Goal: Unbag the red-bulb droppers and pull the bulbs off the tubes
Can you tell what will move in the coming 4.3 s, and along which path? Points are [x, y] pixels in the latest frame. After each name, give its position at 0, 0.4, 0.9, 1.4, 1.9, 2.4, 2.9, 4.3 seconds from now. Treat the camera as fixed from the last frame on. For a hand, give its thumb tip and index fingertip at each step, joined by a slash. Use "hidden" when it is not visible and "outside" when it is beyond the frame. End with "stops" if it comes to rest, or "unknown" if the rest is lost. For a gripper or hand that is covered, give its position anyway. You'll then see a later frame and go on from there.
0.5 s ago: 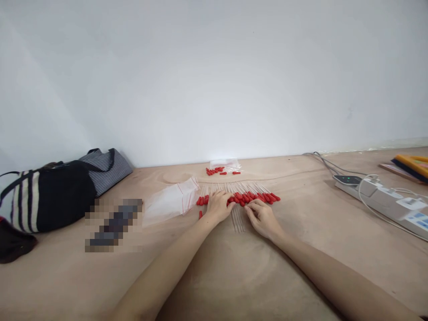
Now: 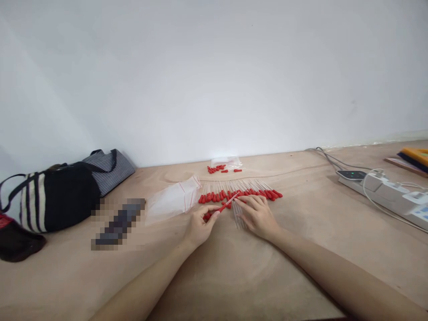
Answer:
red-bulb dropper: [224, 207] [225, 216] [229, 220] [230, 221] [221, 212] [225, 219] [225, 219] hidden
left hand: [218, 211]/[220, 208] [221, 219]/[225, 214] [226, 219]/[226, 224] [226, 220]/[227, 225] [220, 212]/[222, 213] [225, 230]/[227, 213] [228, 228]/[234, 217] [228, 210]/[228, 212]
right hand: [240, 213]/[235, 202] [238, 213]/[230, 212] [237, 218]/[236, 221] [237, 219]/[235, 223] [250, 208]/[242, 206] [248, 210]/[239, 210] [247, 214]/[236, 210] [239, 219]/[232, 217]

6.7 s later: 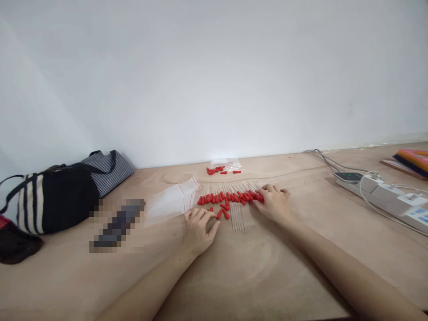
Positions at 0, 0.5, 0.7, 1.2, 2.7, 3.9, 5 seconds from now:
red-bulb dropper: [259, 198] [245, 203] [235, 215] [229, 219] [192, 211] [198, 216] [198, 216]
red-bulb dropper: hidden hidden hidden hidden hidden [234, 197] [231, 222]
left hand: [218, 221]/[217, 220] [228, 215]/[231, 222] [234, 208]/[239, 220] [229, 221]/[229, 219] [194, 214]/[193, 212] [239, 198]/[232, 202] [230, 222]/[231, 222]
right hand: [257, 198]/[257, 198] [247, 206]/[245, 202] [237, 218]/[234, 213] [238, 219]/[233, 216] [249, 212]/[245, 213] [254, 202]/[252, 203] [242, 220]/[234, 218]

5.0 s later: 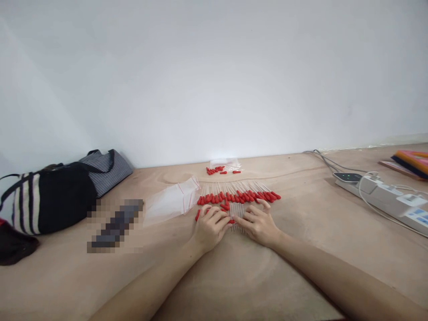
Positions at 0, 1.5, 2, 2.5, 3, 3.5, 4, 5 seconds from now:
red-bulb dropper: [231, 222] hidden [191, 215] [191, 215] [191, 215] [191, 215] [191, 215] hidden
red-bulb dropper: hidden hidden [255, 198] [247, 195] [232, 211] [230, 229] [232, 231] [198, 213]
left hand: [230, 222]/[231, 222] [213, 225]/[213, 219] [254, 237]/[263, 229] [256, 230]/[259, 223] [234, 207]/[237, 213] [231, 230]/[231, 230] [229, 229]/[226, 234] [204, 211]/[204, 211]
right hand: [242, 220]/[234, 218] [249, 211]/[245, 217] [250, 200]/[248, 196] [251, 194]/[248, 194] [240, 219]/[236, 217] [239, 227]/[233, 226] [241, 228]/[237, 228] [255, 214]/[249, 214]

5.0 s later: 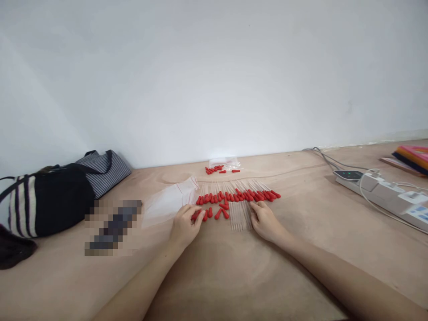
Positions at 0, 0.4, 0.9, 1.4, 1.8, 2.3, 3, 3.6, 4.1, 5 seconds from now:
red-bulb dropper: hidden [254, 197] [243, 200] [227, 217] [230, 225] [207, 224] [189, 211] hidden hidden hidden
red-bulb dropper: hidden hidden hidden hidden hidden hidden hidden [259, 197] [230, 218] [230, 229]
left hand: [202, 212]/[203, 211] [214, 222]/[216, 222] [229, 213]/[232, 212] [226, 219]/[228, 217] [226, 224]/[227, 227] [209, 224]/[213, 224] [195, 210]/[194, 209] [202, 215]/[204, 216] [233, 208]/[237, 216] [229, 230]/[227, 233]
right hand: [255, 214]/[248, 213] [254, 199]/[253, 198] [247, 204]/[244, 204] [241, 219]/[231, 214] [242, 223]/[233, 225] [259, 218]/[250, 216] [254, 213]/[245, 208] [263, 199]/[259, 199] [236, 222]/[234, 217] [246, 227]/[236, 227]

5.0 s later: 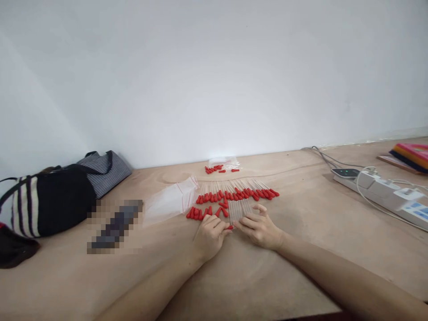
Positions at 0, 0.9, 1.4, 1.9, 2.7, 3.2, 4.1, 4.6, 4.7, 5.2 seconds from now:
red-bulb dropper: [230, 227] [198, 213] hidden hidden hidden hidden hidden hidden hidden hidden
red-bulb dropper: hidden hidden hidden [215, 202] [217, 207] [227, 223] [201, 214] [217, 230] [226, 230] [213, 234]
left hand: [229, 228]/[227, 231] [206, 212]/[205, 210] [211, 218]/[211, 213] [221, 206]/[219, 204] [213, 211]/[213, 214] [228, 225]/[227, 225] [206, 209]/[205, 208] [206, 204]/[202, 202] [206, 202]/[203, 201] [209, 196]/[204, 203]
right hand: [245, 225]/[236, 225] [256, 208]/[250, 209] [250, 211]/[245, 211] [244, 211]/[240, 211] [245, 206]/[239, 199] [240, 220]/[232, 219] [241, 208]/[234, 203] [230, 215]/[225, 216] [229, 216]/[225, 216] [225, 243]/[227, 228]

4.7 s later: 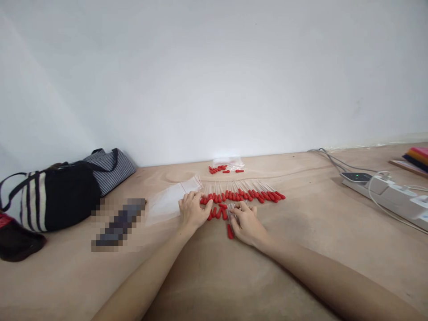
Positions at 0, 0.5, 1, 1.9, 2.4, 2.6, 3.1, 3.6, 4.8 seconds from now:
red-bulb dropper: [230, 232] [216, 235] [201, 226] [199, 222] hidden hidden hidden hidden hidden
red-bulb dropper: hidden [205, 199] [203, 192] [234, 231] [218, 226] [209, 225] [215, 221] [214, 221] hidden
red-bulb dropper: hidden hidden hidden hidden hidden hidden [204, 200] [203, 200] [233, 223]
left hand: [210, 202]/[206, 201] [212, 197]/[207, 203] [201, 195]/[200, 200] [235, 232]/[232, 234] [216, 226]/[220, 224] [210, 227]/[214, 218] [214, 228]/[209, 224] [205, 203]/[203, 203] [229, 228]/[230, 225]
right hand: [233, 217]/[228, 217] [228, 245]/[231, 230] [202, 240]/[203, 232] [247, 227]/[239, 227] [262, 218]/[253, 214] [266, 215]/[253, 206] [254, 214]/[247, 213] [254, 215]/[249, 213] [247, 219]/[238, 218]

